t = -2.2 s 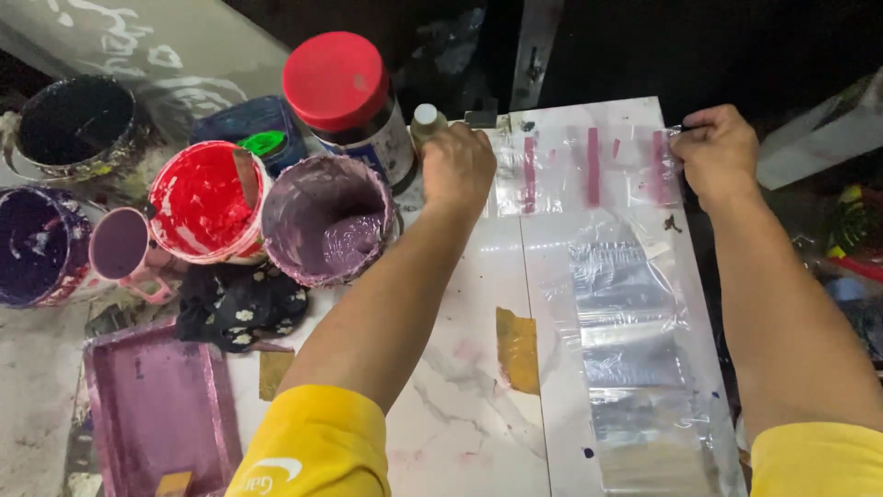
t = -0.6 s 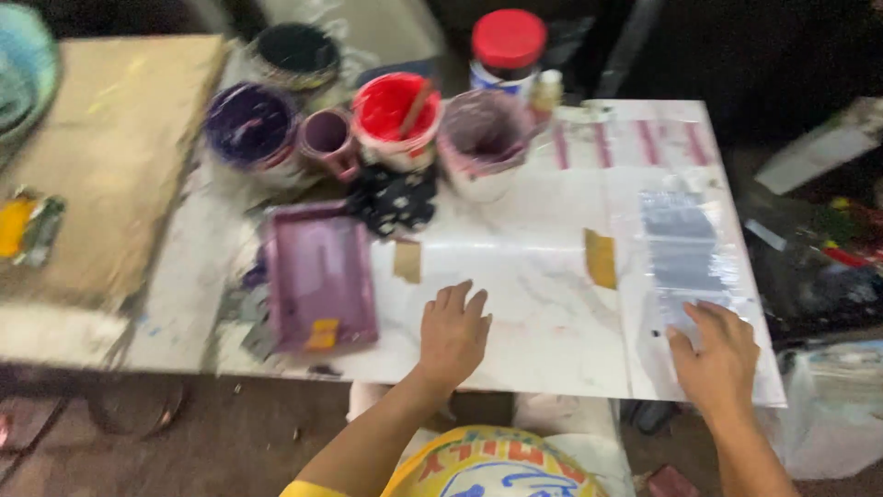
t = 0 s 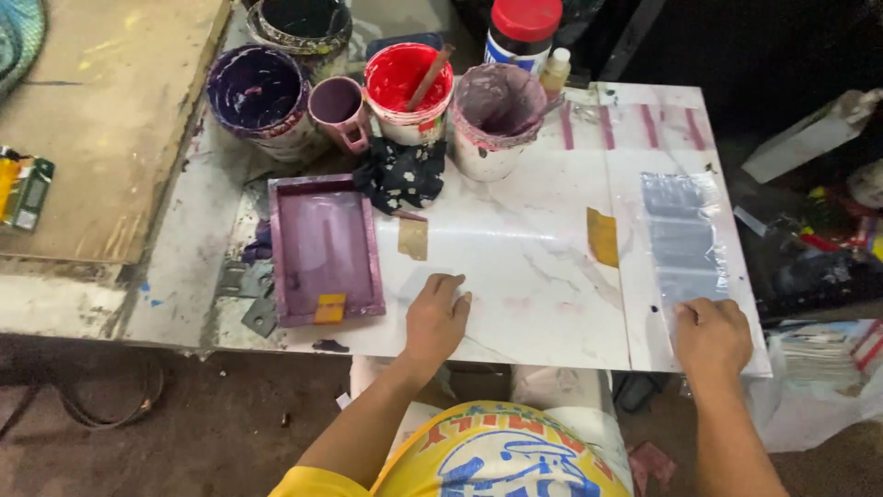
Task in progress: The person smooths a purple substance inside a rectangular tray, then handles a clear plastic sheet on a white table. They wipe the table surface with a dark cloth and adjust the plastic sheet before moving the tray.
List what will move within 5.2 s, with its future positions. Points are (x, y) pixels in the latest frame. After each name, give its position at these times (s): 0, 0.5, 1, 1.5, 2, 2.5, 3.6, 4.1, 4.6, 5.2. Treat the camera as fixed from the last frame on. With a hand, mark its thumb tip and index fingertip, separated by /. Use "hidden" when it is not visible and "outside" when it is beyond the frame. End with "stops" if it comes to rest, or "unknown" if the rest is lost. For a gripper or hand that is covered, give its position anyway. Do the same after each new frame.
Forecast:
plain clear plastic sheet: (686, 255) (602, 278) (519, 317) (501, 312) (497, 321) (501, 325) (533, 323) stops
left hand: (463, 295)/(461, 278) (567, 286)/(562, 298) (488, 273)/(472, 253) (455, 293)/(448, 254) (439, 298)/(436, 262) (442, 288)/(433, 261) (479, 300)/(480, 274) (477, 288)/(479, 275) (486, 283)/(482, 269) (473, 282)/(470, 264)
right hand: (687, 308)/(687, 307) (548, 346)/(547, 344) (533, 374)/(532, 380) (545, 351)/(547, 332) (546, 344)/(554, 313) (557, 335)/(561, 314) (601, 153)/(600, 142) (558, 73)/(560, 33) (557, 67)/(558, 37) (591, 85)/(595, 55)

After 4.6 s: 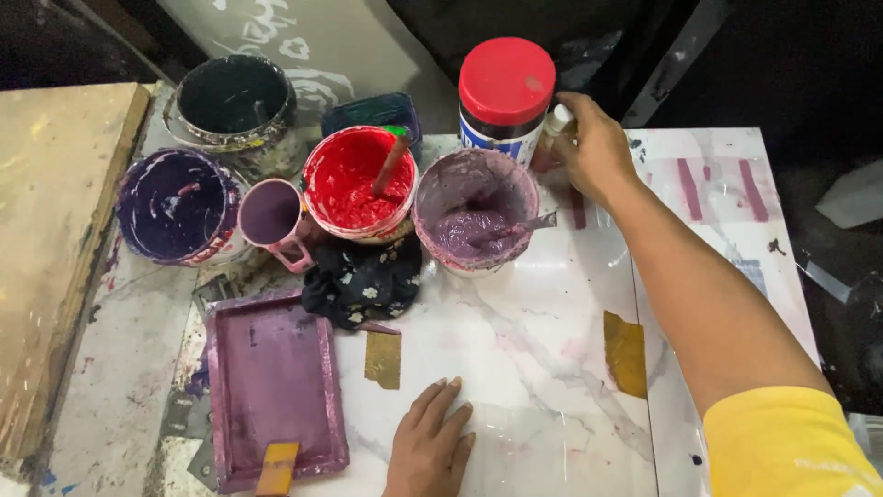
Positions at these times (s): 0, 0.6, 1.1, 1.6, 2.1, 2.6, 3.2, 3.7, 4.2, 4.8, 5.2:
clear plastic sheet with purple stripes: (662, 191) (662, 191) (662, 191) (662, 191) (660, 190) (679, 176) stops
plain clear plastic sheet: (545, 451) (545, 451) (545, 451) (545, 451) (545, 451) (545, 451) (545, 451) (517, 408) (541, 407) (545, 448) (548, 464)
left hand: (471, 430)/(467, 410) (458, 421)/(454, 396) (436, 414)/(441, 399) (451, 415)/(438, 392) (452, 413)/(446, 401) (454, 413)/(450, 402) (458, 418)/(449, 397) (442, 402)/(434, 390) (519, 476)/(496, 422) (508, 490)/(502, 492) outside
right hand: (560, 139)/(560, 96) (606, 163)/(611, 122) (605, 386)/(602, 344) (770, 192)/(778, 181) (759, 151)/(767, 149) (645, 222)/(629, 233) (531, 277)/(534, 235) (591, 457)/(601, 419) (604, 445)/(627, 412) (601, 474)/(608, 421) outside

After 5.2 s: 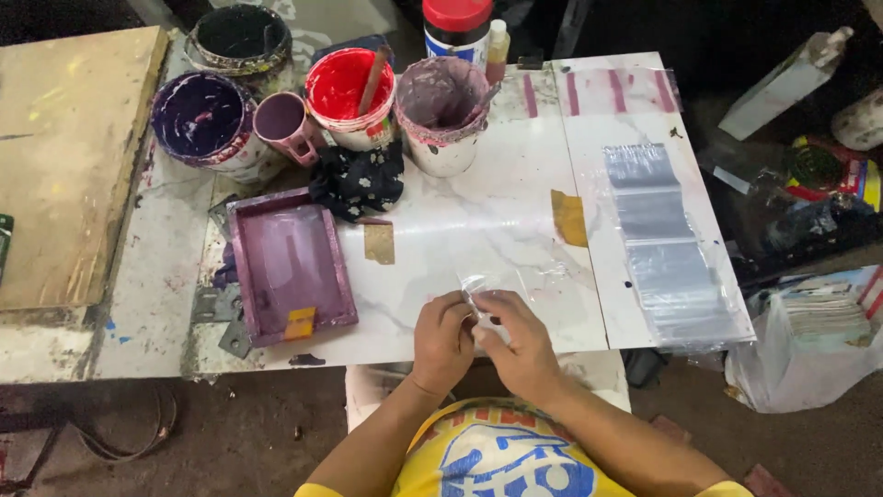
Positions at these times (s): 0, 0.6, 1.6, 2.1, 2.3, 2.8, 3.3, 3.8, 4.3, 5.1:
plain clear plastic sheet: (510, 293) (471, 305) (487, 294) (486, 284) (489, 296) (488, 284) (480, 253) stops
left hand: (467, 310)/(471, 311) (420, 296)/(394, 283) (382, 299)/(387, 292) (382, 297)/(385, 290) (386, 298)/(384, 287) (385, 281)/(387, 280) (380, 258)/(376, 251) (378, 261)/(375, 252) (373, 263)/(369, 250) (429, 318)/(413, 295)
right hand: (475, 327)/(473, 295) (496, 344)/(492, 302) (577, 288)/(587, 273) (581, 276)/(593, 265) (582, 278)/(588, 253) (581, 268)/(593, 243) (575, 237)/(581, 227) (571, 238)/(579, 226) (566, 244)/(577, 232) (576, 267)/(581, 248)

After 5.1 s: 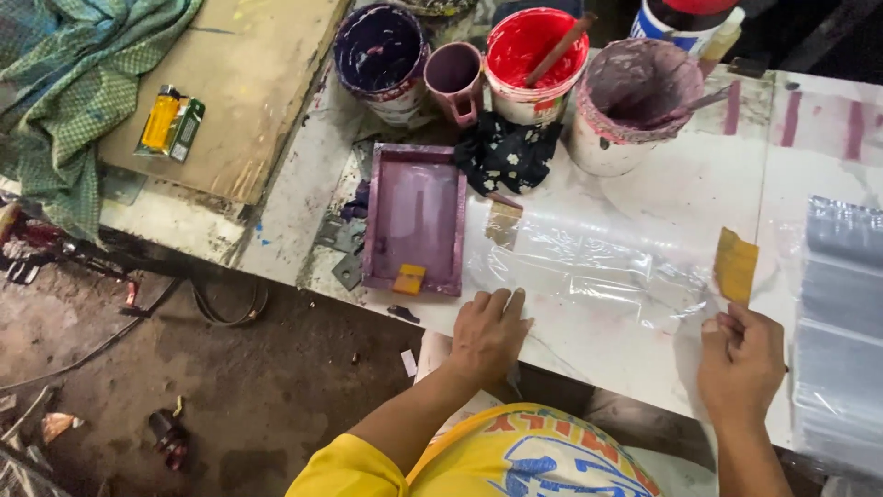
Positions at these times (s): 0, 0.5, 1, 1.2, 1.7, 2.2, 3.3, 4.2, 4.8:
plain clear plastic sheet: (593, 269) (590, 273) (590, 271) (584, 275) (591, 272) (589, 262) (583, 267) (595, 276) (512, 324)
dark floral cloth: (506, 153) (506, 153) (506, 153) (506, 153) (506, 153) (506, 153) (492, 162) (749, 248) (607, 317)
left hand: (530, 320)/(521, 292) (501, 323)/(478, 291) (474, 314)/(452, 287) (487, 319)/(473, 292) (535, 322)/(530, 274) (540, 322)/(535, 278) (538, 303)/(528, 263) (566, 271)/(569, 270) (485, 331)/(478, 337)
right hand: (718, 326)/(732, 307) (712, 325)/(728, 308) (707, 327)/(724, 309) (713, 329)/(724, 308) (679, 338)/(683, 319) (671, 336)/(686, 323) (532, 182)/(522, 165) (721, 244)/(755, 214) (580, 360)/(571, 313)

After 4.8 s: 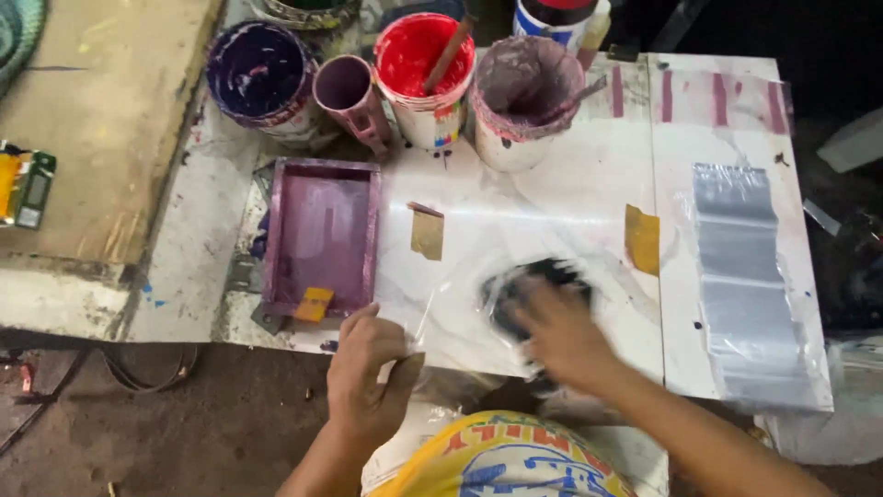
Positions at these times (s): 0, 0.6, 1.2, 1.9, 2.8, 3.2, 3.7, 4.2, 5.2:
plain clear plastic sheet: (441, 338) (416, 356) (433, 378) (447, 362) (458, 348) (470, 348) (412, 366) (391, 376) (394, 387)
dark floral cloth: (538, 304) (610, 235) (669, 337) (628, 337) (513, 303) (505, 289) (592, 281) (507, 303) (518, 263)
left hand: (414, 351)/(407, 359) (383, 382)/(373, 391) (414, 359)/(404, 364) (417, 364)/(407, 371) (439, 345)/(427, 347) (430, 354)/(422, 356) (373, 365)/(367, 354) (356, 371)/(347, 364) (361, 388)/(349, 391)
right hand: (522, 348)/(506, 305) (556, 245)/(587, 205) (641, 349)/(652, 317) (596, 362)/(606, 322) (492, 346)/(476, 308) (484, 339)/(490, 287) (580, 291)/(591, 251) (465, 352)/(462, 302) (465, 278)/(480, 237)

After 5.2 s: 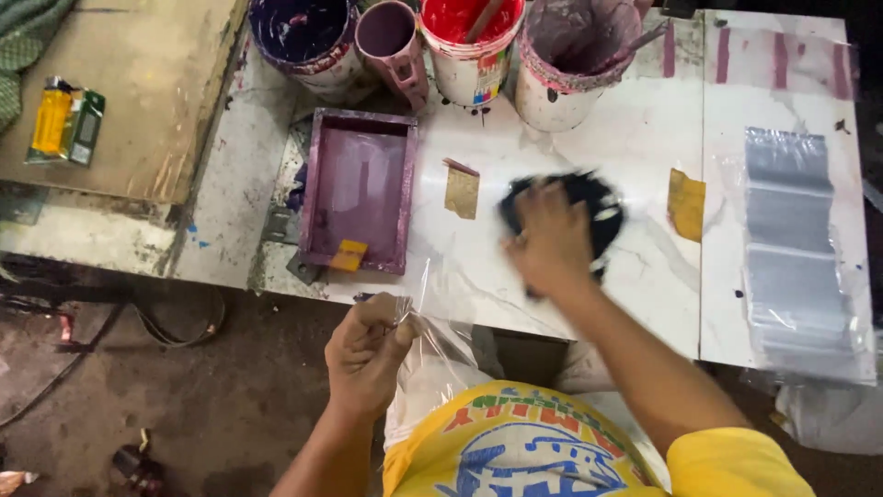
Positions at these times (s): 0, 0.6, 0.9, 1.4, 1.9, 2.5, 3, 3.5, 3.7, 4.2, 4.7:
plain clear plastic sheet: (441, 329) (462, 318) (462, 326) (449, 308) (457, 291) (451, 303) (477, 302) (514, 289) (539, 291) (575, 289) (574, 296)
dark floral cloth: (563, 221) (655, 376) (617, 195) (495, 166) (504, 173) (504, 154) (481, 130) (491, 128) (491, 128) (489, 123) (661, 129)
left hand: (410, 327)/(397, 330) (437, 296)/(431, 299) (439, 301)/(433, 308) (419, 298)/(410, 312) (432, 288)/(424, 298) (423, 300)/(416, 310) (449, 296)/(442, 306) (510, 265)/(501, 270) (524, 264)/(516, 266) (515, 169)/(486, 112) (617, 147)/(625, 154)
right hand: (504, 237)/(520, 197) (680, 355)/(682, 329) (651, 161)/(659, 153) (488, 191)/(491, 157) (517, 187)/(503, 164) (512, 164)/(502, 154) (487, 166)/(479, 147) (622, 214)/(535, 220) (584, 274)/(577, 246) (664, 295)/(662, 266) (653, 311)/(651, 284)

